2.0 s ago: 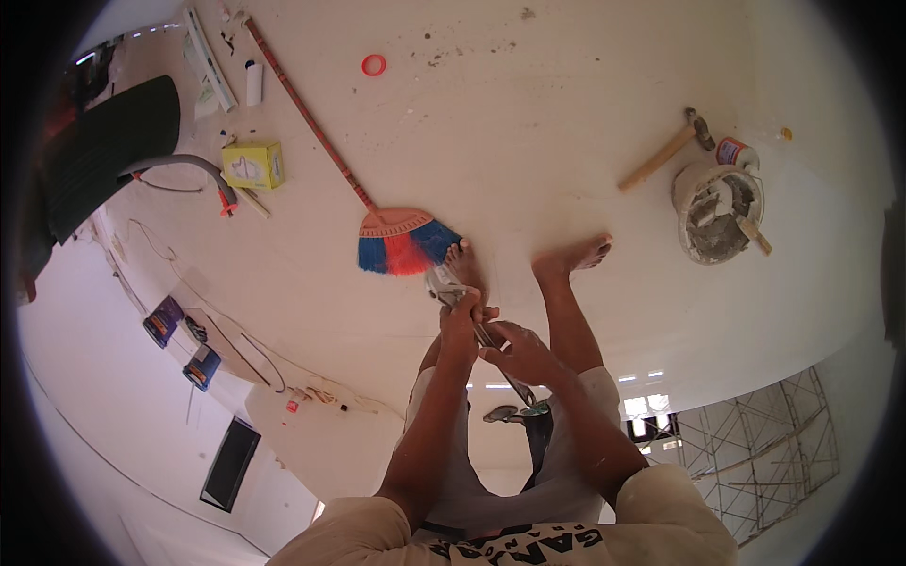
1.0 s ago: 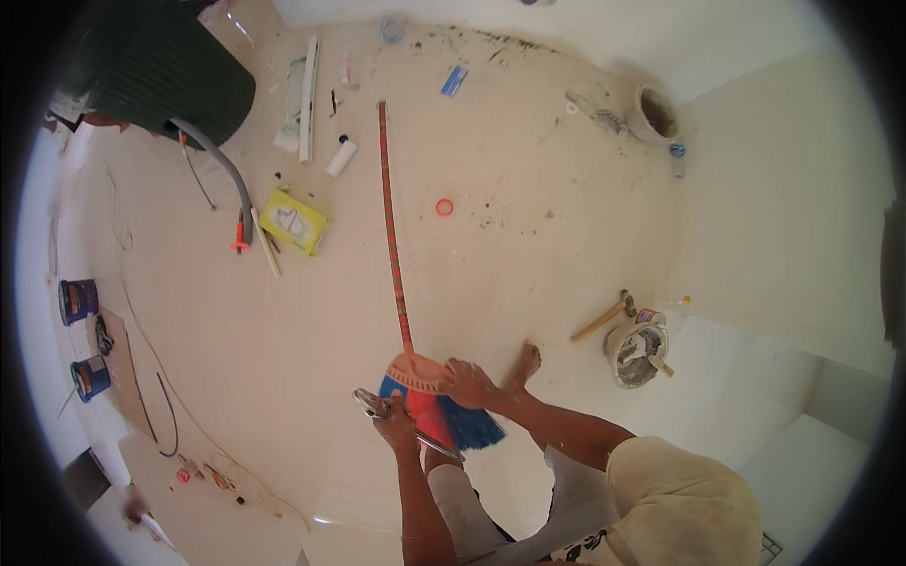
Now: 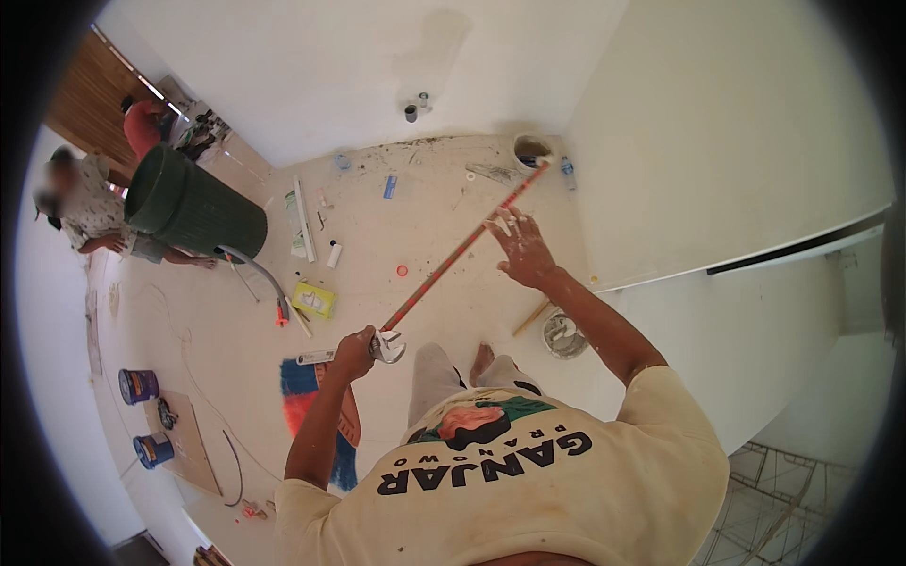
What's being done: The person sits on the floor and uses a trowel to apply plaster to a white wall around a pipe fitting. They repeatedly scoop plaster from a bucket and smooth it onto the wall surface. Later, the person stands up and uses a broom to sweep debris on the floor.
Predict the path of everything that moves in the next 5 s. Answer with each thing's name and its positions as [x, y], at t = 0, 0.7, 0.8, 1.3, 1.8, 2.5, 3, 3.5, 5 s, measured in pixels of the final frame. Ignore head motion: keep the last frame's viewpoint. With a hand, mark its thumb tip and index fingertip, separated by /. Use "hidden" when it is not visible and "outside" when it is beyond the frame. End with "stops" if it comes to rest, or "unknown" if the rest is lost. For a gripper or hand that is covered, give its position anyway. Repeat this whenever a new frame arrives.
broom with blue and red bristles: [399, 316] [337, 254] [340, 226] [320, 135] [331, 136] [332, 124] [371, 116] [400, 126] [348, 132]
silver adjustable wrench: [357, 351] [308, 289] [302, 284] [317, 318] [307, 314] [263, 275] [270, 274] [267, 247] [302, 247]
crumpled clear blue plastic: [343, 161] [343, 161] [343, 161] [343, 161] [362, 166] [481, 222] stops
left hand: [370, 352]/[370, 339] [322, 283]/[322, 273] [315, 275]/[314, 266] [326, 319]/[315, 320] [318, 312]/[308, 317] [268, 278]/[260, 278] [275, 278]/[268, 280] [272, 251]/[264, 251] [310, 245]/[307, 257]
right hand: [501, 262]/[491, 222] [512, 281]/[527, 280] [497, 264]/[512, 264] [391, 152]/[393, 153] [386, 159]/[392, 160] [388, 155]/[394, 157] [445, 167]/[455, 175] [441, 186]/[447, 192] [424, 149]/[426, 152]

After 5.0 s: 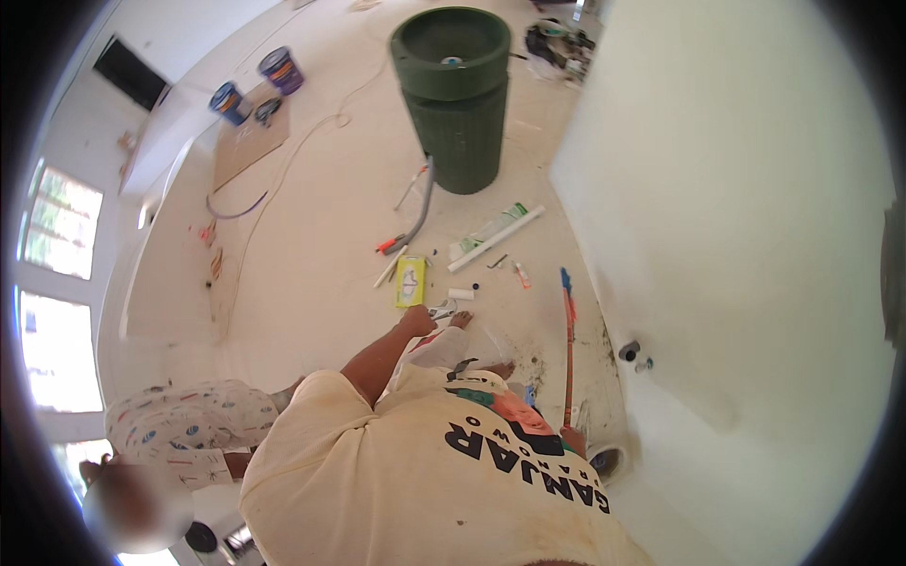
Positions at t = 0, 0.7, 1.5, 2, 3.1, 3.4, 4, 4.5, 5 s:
broom with blue and red bristles: [571, 347] [501, 296] [459, 246] [447, 233] [394, 226] [405, 199] [430, 160] [451, 148] [397, 227]
silver adjustable wrench: [433, 314] [347, 347] [295, 268] [289, 157] [465, 54] [464, 63] [464, 66] [450, 57] [438, 46]
left hand: [436, 327]/[424, 323] [352, 356]/[344, 359] [300, 272]/[293, 273] [288, 160]/[284, 158] [460, 53]/[461, 50] [463, 60]/[461, 60] [462, 65]/[460, 64] [454, 48]/[459, 40] [408, 41]/[411, 38]
right hand: [561, 428]/[559, 428] [527, 340]/[526, 343] [471, 281]/[473, 283] [439, 268]/[437, 269] [329, 256]/[329, 259] [326, 233]/[331, 242] [343, 219]/[344, 227] [417, 190]/[411, 194] [338, 271]/[339, 278]

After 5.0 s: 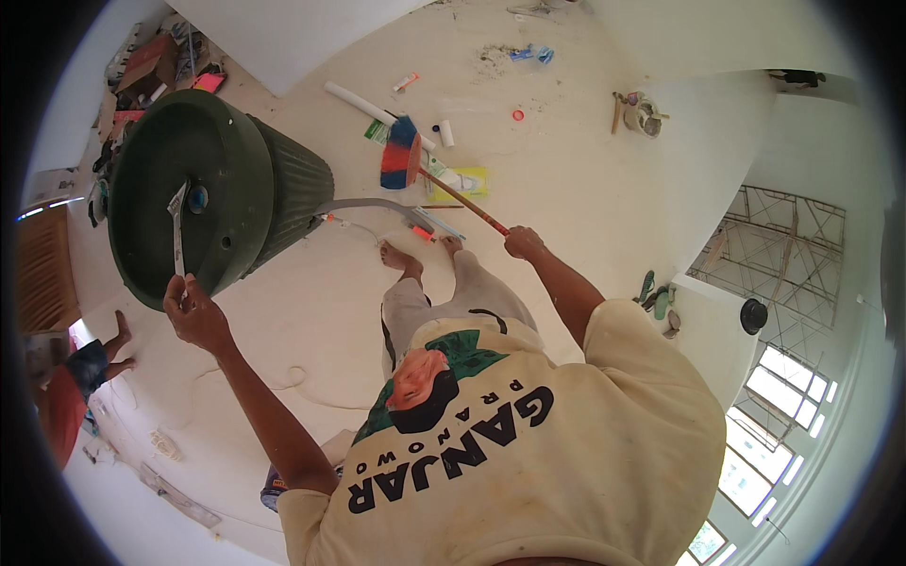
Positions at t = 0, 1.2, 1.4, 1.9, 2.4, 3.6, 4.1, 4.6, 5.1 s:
broom with blue and red bristles: [443, 187] [584, 143] [576, 127] [542, 133] [530, 126] stops
yellow cardboard box: [459, 184] [459, 184] [459, 184] [459, 184] [475, 176] [488, 165] [492, 166] [497, 167] [502, 168]
green and white plastic wrapper: [379, 133] [379, 133] [379, 133] [379, 133] [379, 133] [379, 133] [457, 153] [459, 154] [425, 149]
left hand: [186, 277]/[179, 278] [429, 317]/[422, 319] [440, 268]/[428, 269] [444, 199]/[417, 204] [458, 199]/[442, 203] [501, 188]/[480, 177] [503, 185]/[485, 174] [507, 188]/[486, 181] [504, 185]/[492, 189]
right hand: [511, 240]/[513, 240] [630, 239]/[627, 242] [626, 221]/[624, 223] [571, 223]/[574, 218] [477, 139]/[485, 127] [491, 157]/[492, 156] [494, 154]/[493, 151] [503, 159]/[493, 155] [504, 165]/[499, 159]

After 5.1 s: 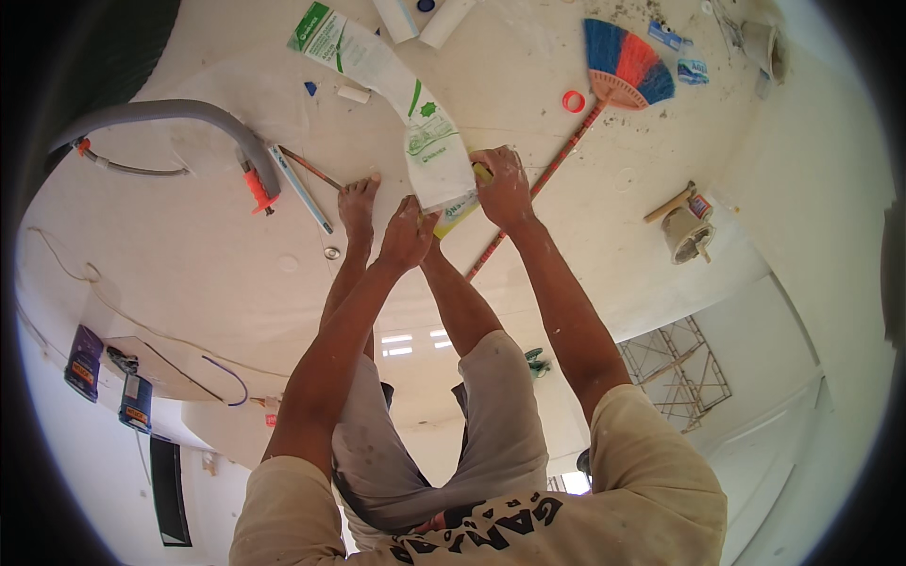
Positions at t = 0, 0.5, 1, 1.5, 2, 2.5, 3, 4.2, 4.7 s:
yellow cardboard box: [457, 207] [461, 183] [420, 191] [311, 238] [251, 379] [234, 444] [162, 459] hidden hidden
long white PVC pipe: [395, 17] [395, 17] [395, 17] outside [508, 97] [461, 419] [185, 469] hidden hidden
short white PVC pipe: [446, 20] [446, 20] [446, 20] [439, 10] [561, 268] [579, 410] [313, 468] hidden hidden
left hand: [441, 213]/[419, 193] [444, 184]/[424, 176] [422, 220]/[394, 174] [317, 272]/[281, 261] [262, 385]/[237, 386] [240, 439]/[227, 444] [169, 458]/[170, 458] unknown
right hand: [476, 176]/[476, 158] [477, 159]/[492, 149] [453, 73]/[478, 62] [385, 30]/[435, 18] [541, 223]/[537, 222] [527, 453]/[549, 400] [248, 542]/[272, 493] unknown

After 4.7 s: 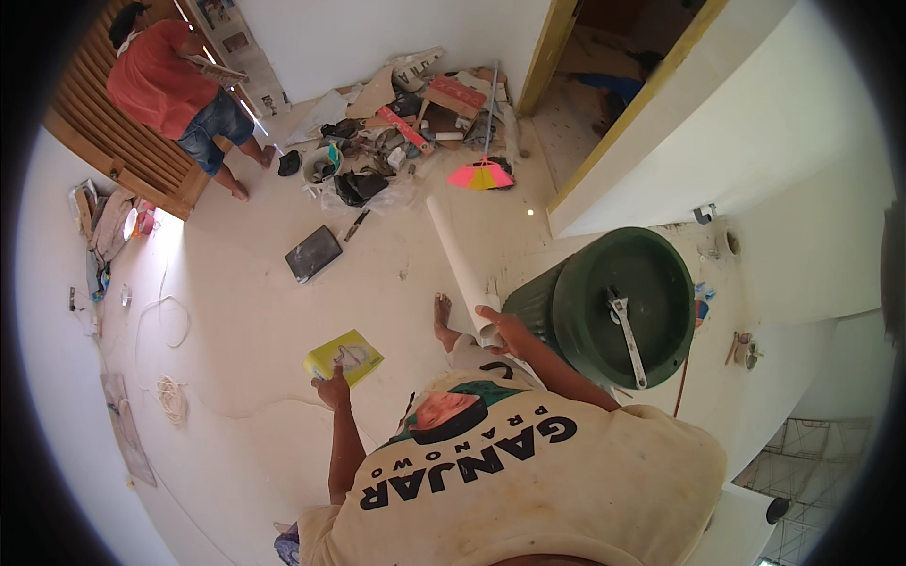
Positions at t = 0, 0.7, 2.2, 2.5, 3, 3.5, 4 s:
yellow cardboard box: [344, 358] [320, 283] [327, 238] [320, 213] [316, 164] stops
long white PVC pipe: [460, 266] [443, 143] [418, 89] stops
short white PVC pipe: [490, 335] [459, 210] [448, 75] stops
left hand: [339, 366]/[319, 377] [314, 280]/[295, 297] [322, 232]/[311, 260] [315, 203]/[305, 230] [309, 155]/[302, 177] [335, 183]/[326, 201] [322, 230]/[320, 244]
right hand: [480, 308]/[482, 320] [439, 143]/[440, 163] [424, 39]/[427, 42] [425, 85]/[425, 84] [475, 149]/[480, 153] [445, 145]/[452, 149] [419, 140]/[420, 141]

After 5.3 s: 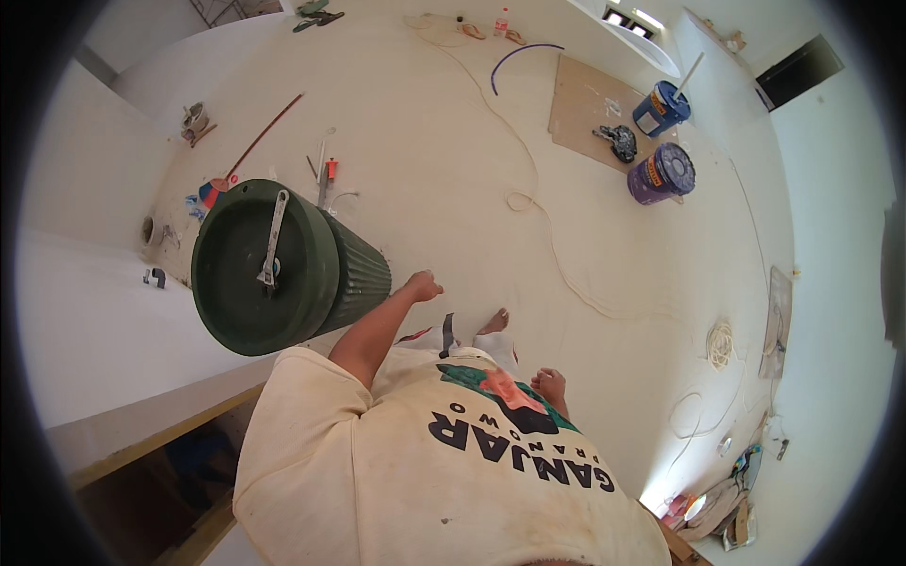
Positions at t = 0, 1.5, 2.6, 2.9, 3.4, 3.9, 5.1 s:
left hand: [441, 293]/[428, 283] [371, 170]/[366, 183] [320, 104]/[320, 117] [318, 111]/[321, 117] [316, 82]/[319, 88] [259, 109]/[261, 117] [246, 81]/[243, 102]
right hand: [539, 373]/[538, 370] [494, 113]/[500, 116] [383, 23]/[385, 23] [372, 19]/[374, 19] [316, 17]/[318, 14] [279, 34]/[280, 33] [254, 124]/[258, 124]

